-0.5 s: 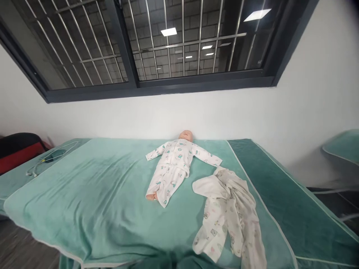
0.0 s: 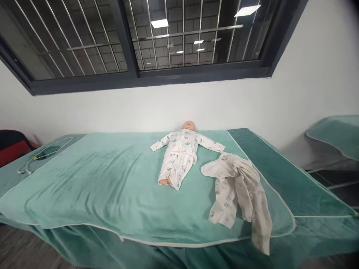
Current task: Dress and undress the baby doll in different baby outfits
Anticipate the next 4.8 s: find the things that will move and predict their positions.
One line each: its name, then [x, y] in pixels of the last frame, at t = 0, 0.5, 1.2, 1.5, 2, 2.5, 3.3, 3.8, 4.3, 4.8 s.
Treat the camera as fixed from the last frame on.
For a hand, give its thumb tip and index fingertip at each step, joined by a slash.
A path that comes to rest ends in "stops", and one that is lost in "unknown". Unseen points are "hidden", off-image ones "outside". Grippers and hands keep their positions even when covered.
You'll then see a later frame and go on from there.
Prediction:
baby doll: [182, 149] [182, 149] [185, 156] [183, 148] stops
white baby shirt with teal print: [185, 142] [185, 142] [186, 149] [186, 154] [186, 157] [186, 156] [185, 155] [185, 155] [184, 154] [185, 145]

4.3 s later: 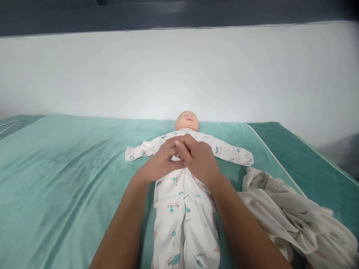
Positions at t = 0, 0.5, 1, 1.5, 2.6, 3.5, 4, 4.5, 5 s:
baby doll: [185, 176] [185, 176] [185, 176] [185, 176] [192, 163] [187, 165] [187, 165] [182, 160] [174, 161]
white baby shirt with teal print: [184, 166] [184, 148] [181, 151] [173, 152] [159, 165] [154, 167] [216, 152] [223, 162] [217, 159]
left hand: [189, 162]/[186, 164] [146, 133]/[145, 141] [165, 139]/[169, 134] [145, 143]/[150, 136] [141, 149]/[147, 144] [141, 148]/[145, 146] [184, 143]/[192, 137] [212, 147]/[211, 145] [199, 139]/[200, 134]
right hand: [179, 144]/[179, 149] [216, 132]/[218, 144] [202, 136]/[196, 133] [210, 134]/[204, 128] [171, 138]/[169, 135] [200, 144]/[196, 138] [221, 145]/[213, 136] [221, 144]/[214, 137] [229, 144]/[223, 134]

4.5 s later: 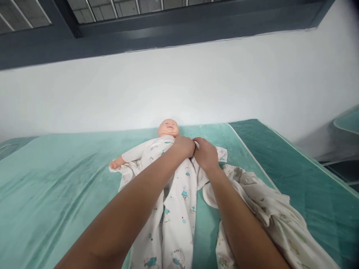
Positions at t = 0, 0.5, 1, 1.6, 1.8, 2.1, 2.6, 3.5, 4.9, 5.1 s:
baby doll: [168, 166] [159, 168] [149, 171] [156, 172] [154, 175] stops
white baby shirt with teal print: [202, 164] [196, 162] [189, 167] [194, 173] stops
white baby pants with teal print: [168, 209] [168, 209] [168, 209] [168, 209] [152, 215] [155, 228] [155, 239] [157, 253] outside outside
left hand: [191, 152]/[192, 149] [176, 146]/[179, 141] [167, 146]/[171, 142] [173, 147]/[174, 144] [144, 150]/[148, 147] [149, 158]/[147, 156] [149, 163]/[148, 165] [138, 215]/[130, 211] outside/[138, 257] outside/[138, 267]
right hand: [199, 148]/[193, 142] [205, 147]/[200, 139] [207, 142]/[205, 137] [179, 146]/[177, 142] [162, 157]/[161, 149] [158, 163]/[161, 150] [157, 168]/[168, 171] [177, 230]/[181, 213] outside/[164, 266] outside

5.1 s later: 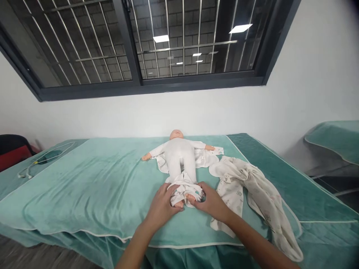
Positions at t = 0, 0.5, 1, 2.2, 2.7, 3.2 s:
baby doll: [180, 154] [180, 154] [180, 154] [185, 158] [151, 150] [126, 153]
white baby pants with teal print: [184, 192] [186, 196] [170, 188] [135, 181] stops
left hand: [181, 208]/[179, 186] [169, 199]/[174, 185] [138, 195]/[148, 184] unknown
right hand: [190, 198]/[194, 191] [205, 178]/[199, 181] [158, 148]/[167, 152] [180, 139]/[186, 136] [149, 134]/[154, 135] [131, 138]/[133, 136]

